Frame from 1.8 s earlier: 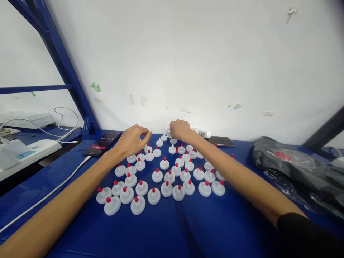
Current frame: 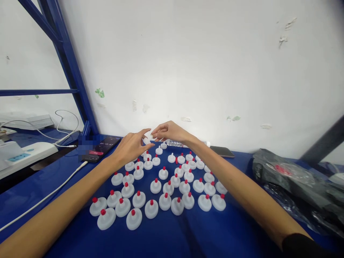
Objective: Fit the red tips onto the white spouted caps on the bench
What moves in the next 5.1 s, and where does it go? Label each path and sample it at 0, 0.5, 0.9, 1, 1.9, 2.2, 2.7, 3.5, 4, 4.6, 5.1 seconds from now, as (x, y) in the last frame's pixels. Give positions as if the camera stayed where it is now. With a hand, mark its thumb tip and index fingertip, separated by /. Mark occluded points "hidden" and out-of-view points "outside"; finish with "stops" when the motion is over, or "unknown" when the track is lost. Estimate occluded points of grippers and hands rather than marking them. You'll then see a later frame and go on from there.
white spouted cap: (149, 136) (150, 136) (159, 142) (164, 145) stops
white spouted cap: (163, 145) (163, 145) (163, 145) (163, 145) (163, 145) (150, 141) (148, 140) (149, 141) (149, 139) stops
left hand: (154, 143)/(151, 129) (158, 142)/(154, 128) (156, 139)/(154, 129) (153, 136)/(153, 131) (154, 142)/(153, 135) (154, 143)/(151, 137) (152, 143)/(150, 137) (153, 144)/(151, 140) (156, 141)/(152, 137) (148, 136)/(150, 136) (148, 138)/(150, 138)
right hand: (154, 136)/(153, 136) (152, 136)/(151, 136) (157, 138)/(157, 137) (161, 139)/(163, 139) (156, 142)/(158, 140) (161, 138)/(162, 139) unknown

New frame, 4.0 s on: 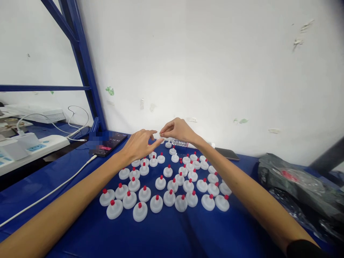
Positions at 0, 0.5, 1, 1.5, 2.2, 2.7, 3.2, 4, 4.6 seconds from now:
white spouted cap: (157, 136) (157, 136) (156, 136) (155, 136) (156, 137) (157, 138) (156, 137) (159, 140) (158, 168)
left hand: (162, 139)/(158, 135) (155, 134)/(156, 134) (155, 135)/(156, 136) (159, 140)/(155, 133) (158, 141)/(156, 134) (160, 141)/(156, 136) (160, 140)/(157, 138) (164, 144)/(162, 129) (153, 128)/(153, 126)
right hand: (162, 136)/(160, 136) (163, 142)/(165, 139) (166, 139)/(167, 135) (168, 132)/(171, 135) (174, 153)/(175, 151) (161, 131)/(159, 133) (158, 129)/(158, 131) (159, 138)/(158, 139) (156, 168)/(157, 166)

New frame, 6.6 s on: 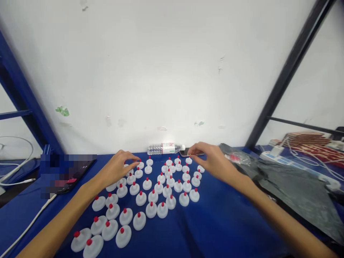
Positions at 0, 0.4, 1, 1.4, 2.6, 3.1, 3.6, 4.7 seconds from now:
white spouted cap: (148, 170) (148, 170) (146, 147) (120, 151) hidden hidden (182, 218) (181, 220)
small red tip: hidden hidden hidden hidden hidden (191, 201) (190, 206) (189, 212)
left hand: (140, 163)/(141, 162) (152, 167)/(148, 167) (150, 143)/(142, 148) (121, 146)/(121, 145) unknown
right hand: (192, 156)/(188, 156) (190, 153)/(186, 153) (191, 156)/(186, 156) (181, 152)/(178, 153) (181, 161)/(178, 160) (199, 212)/(186, 195) (200, 213)/(189, 200) (198, 229)/(186, 214)

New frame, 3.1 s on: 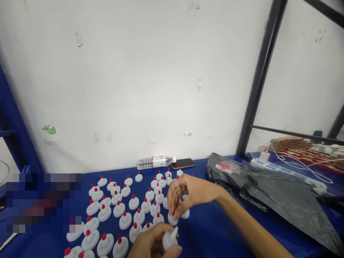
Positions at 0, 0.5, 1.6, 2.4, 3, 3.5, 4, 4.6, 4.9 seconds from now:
white spouted cap: hidden (168, 237) (167, 240) (170, 237) (169, 239) (173, 237) (186, 171) (183, 179) (183, 180)
small red tip: (174, 214) (173, 220) (172, 227) (175, 221) (171, 227) (174, 219) (186, 165) hidden hidden
right hand: (181, 226)/(170, 208) (182, 227)/(173, 214) (180, 245)/(169, 230) (178, 241)/(172, 231) (169, 245)/(168, 235) (172, 238)/(171, 223) (185, 168)/(186, 167) (179, 173)/(181, 173) (186, 158)/(184, 162)

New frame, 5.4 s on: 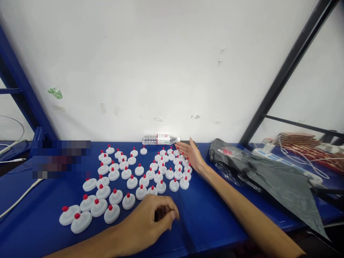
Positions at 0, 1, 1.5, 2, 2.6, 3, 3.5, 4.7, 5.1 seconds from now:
left hand: (176, 213)/(178, 224) (161, 250)/(173, 238) unknown
right hand: (193, 137)/(176, 143) (195, 142)/(197, 139) (194, 144)/(196, 140) (194, 143)/(197, 140) (199, 141)/(198, 142) (195, 142)/(194, 144) (185, 149)/(186, 146) (182, 154)/(182, 151) (182, 154)/(183, 152)

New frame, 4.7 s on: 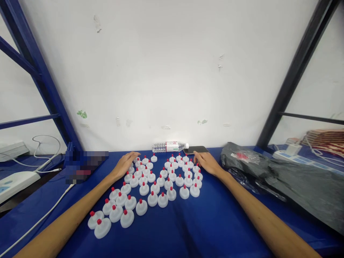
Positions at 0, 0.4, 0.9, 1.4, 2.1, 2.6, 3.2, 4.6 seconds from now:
left hand: (140, 154)/(141, 154) (141, 155)/(141, 155) (140, 155)/(141, 154) (150, 165)/(150, 159) (149, 159)/(142, 167) (146, 154)/(143, 165) (153, 164)/(153, 162) (154, 166)/(155, 164)
right hand: (191, 160)/(192, 157) (192, 161)/(192, 158) (192, 160)/(192, 157) (187, 157)/(182, 151) (182, 162)/(179, 153) (183, 161)/(183, 160) (180, 168)/(178, 164) (174, 177)/(173, 174)

